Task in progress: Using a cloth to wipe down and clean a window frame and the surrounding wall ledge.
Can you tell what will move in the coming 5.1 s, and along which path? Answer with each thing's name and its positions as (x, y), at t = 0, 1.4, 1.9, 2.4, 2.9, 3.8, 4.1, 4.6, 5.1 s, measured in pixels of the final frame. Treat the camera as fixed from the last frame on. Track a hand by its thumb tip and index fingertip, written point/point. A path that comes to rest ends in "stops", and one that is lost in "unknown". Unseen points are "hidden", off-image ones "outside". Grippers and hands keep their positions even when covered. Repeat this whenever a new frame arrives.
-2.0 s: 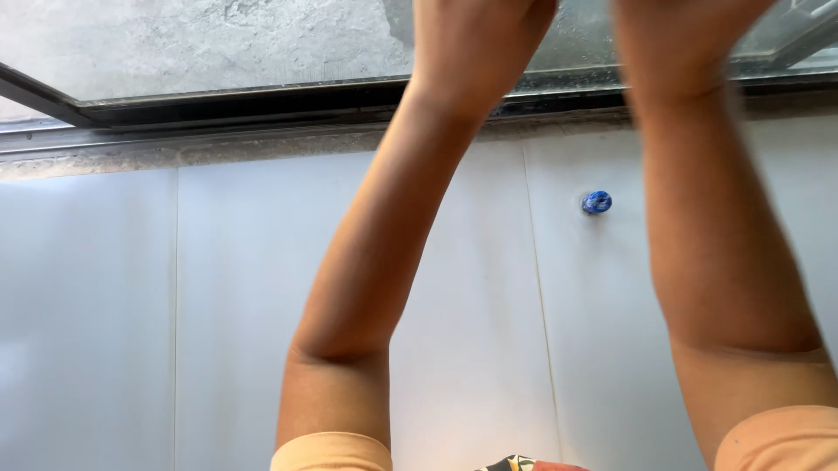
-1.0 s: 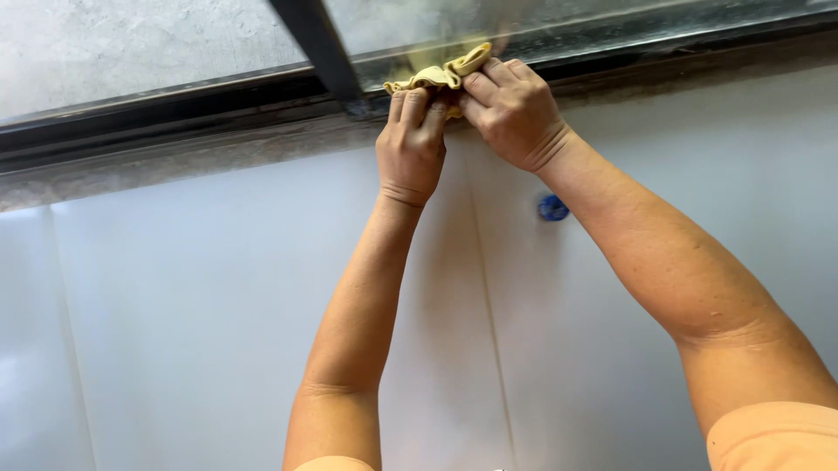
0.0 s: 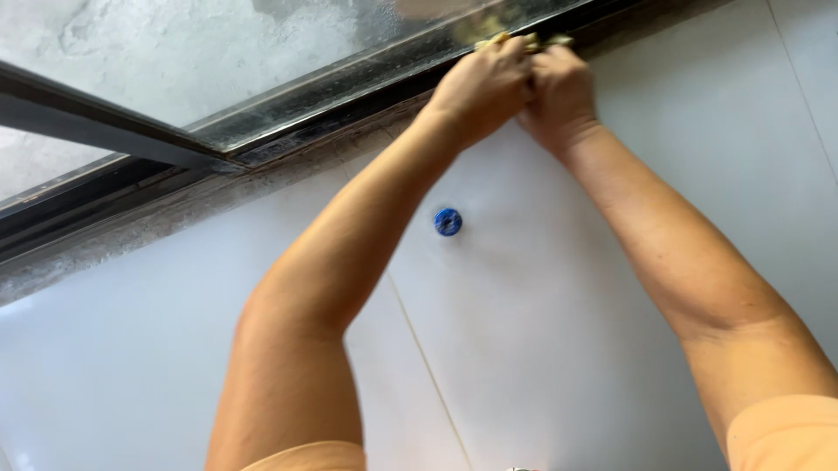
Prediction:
yellow cleaning cloth: (526, 43) (497, 141) outside outside outside (400, 426) outside outside outside
left hand: (510, 87)/(503, 80) (479, 165)/(476, 152) outside outside outside outside outside outside outside
right hand: (512, 81)/(525, 86) (553, 160)/(538, 164) outside outside outside (439, 433)/(415, 438) outside outside outside

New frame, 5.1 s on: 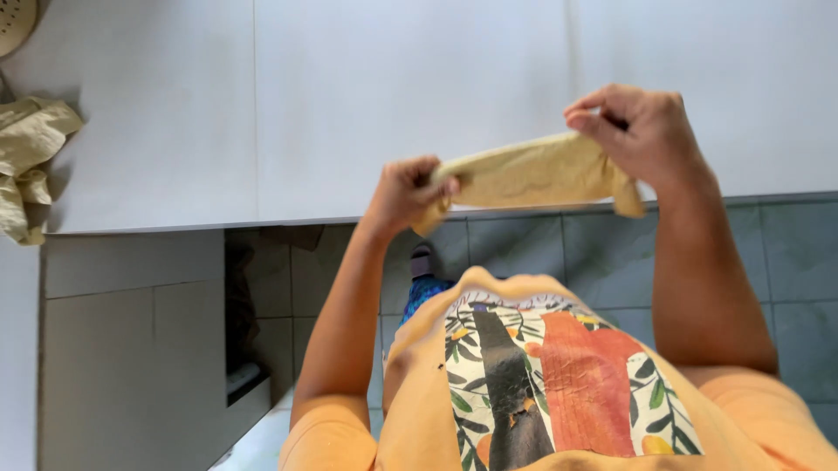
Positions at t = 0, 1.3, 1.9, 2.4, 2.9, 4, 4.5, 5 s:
yellow cleaning cloth: (530, 174) outside (496, 193) (464, 102) outside (453, 194) outside outside
left hand: (458, 183)/(445, 181) outside (463, 211)/(470, 198) (438, 99)/(444, 97) outside (429, 202)/(430, 196) outside/(400, 3) (381, 7)/outside
right hand: (573, 117)/(578, 107) outside (510, 207)/(501, 190) (491, 96)/(479, 89) unknown

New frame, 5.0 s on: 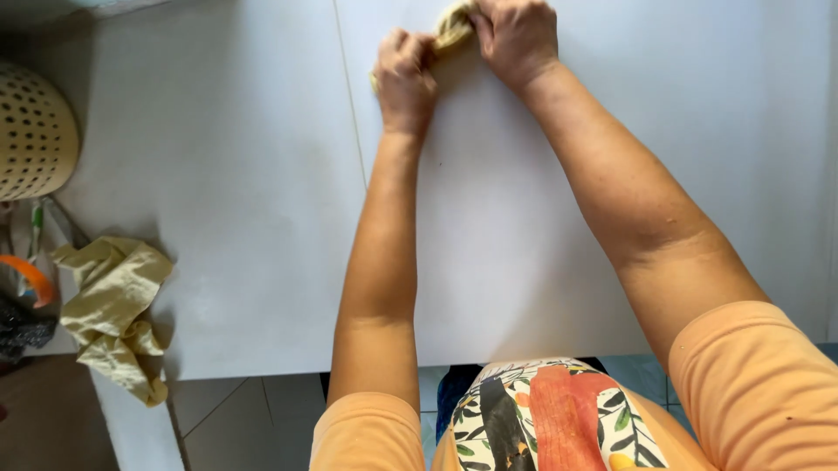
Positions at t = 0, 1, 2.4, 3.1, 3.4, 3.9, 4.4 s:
yellow cleaning cloth: (450, 30) (490, 263) hidden (470, 330) (514, 353) (533, 278) (591, 60)
left hand: (422, 53)/(430, 42) (467, 280)/(469, 273) unknown

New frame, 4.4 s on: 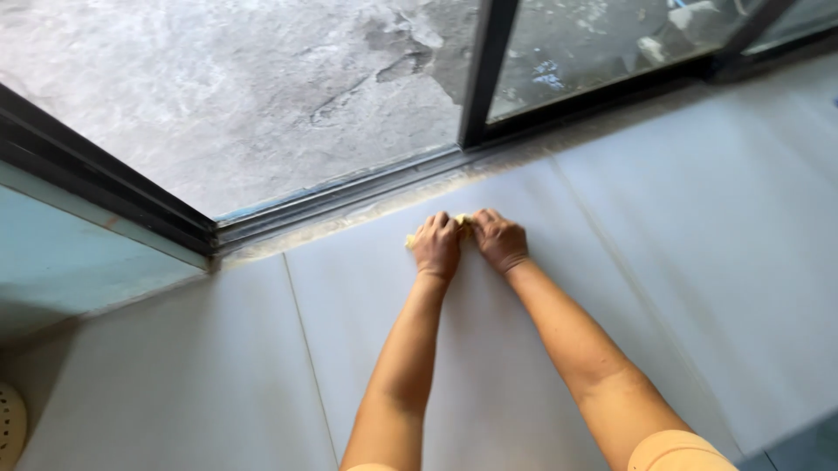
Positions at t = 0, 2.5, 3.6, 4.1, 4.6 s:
yellow cleaning cloth: (460, 222) (438, 190) (441, 284) (436, 239) (432, 195)
left hand: (458, 230)/(455, 230) (432, 192)/(429, 195) (430, 290)/(429, 290) unknown

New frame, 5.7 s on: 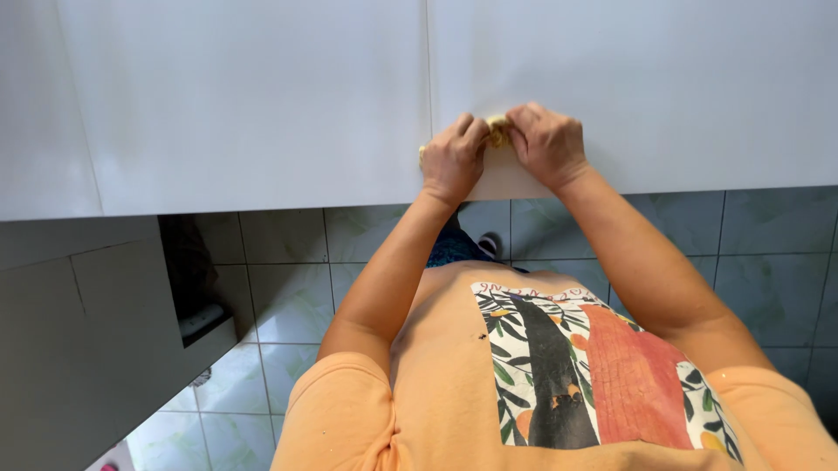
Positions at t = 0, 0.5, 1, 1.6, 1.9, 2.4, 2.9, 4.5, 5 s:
yellow cleaning cloth: (495, 131) (509, 54) outside (476, 170) (479, 178) (500, 35) hidden (476, 104) hidden

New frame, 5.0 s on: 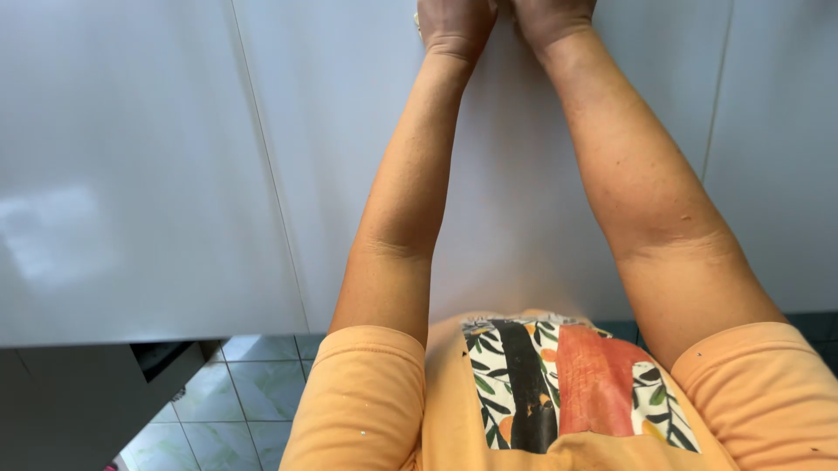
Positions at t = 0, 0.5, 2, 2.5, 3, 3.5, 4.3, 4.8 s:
yellow cleaning cloth: hidden hidden (501, 33) (510, 32) (521, 32) (466, 244) hidden hidden

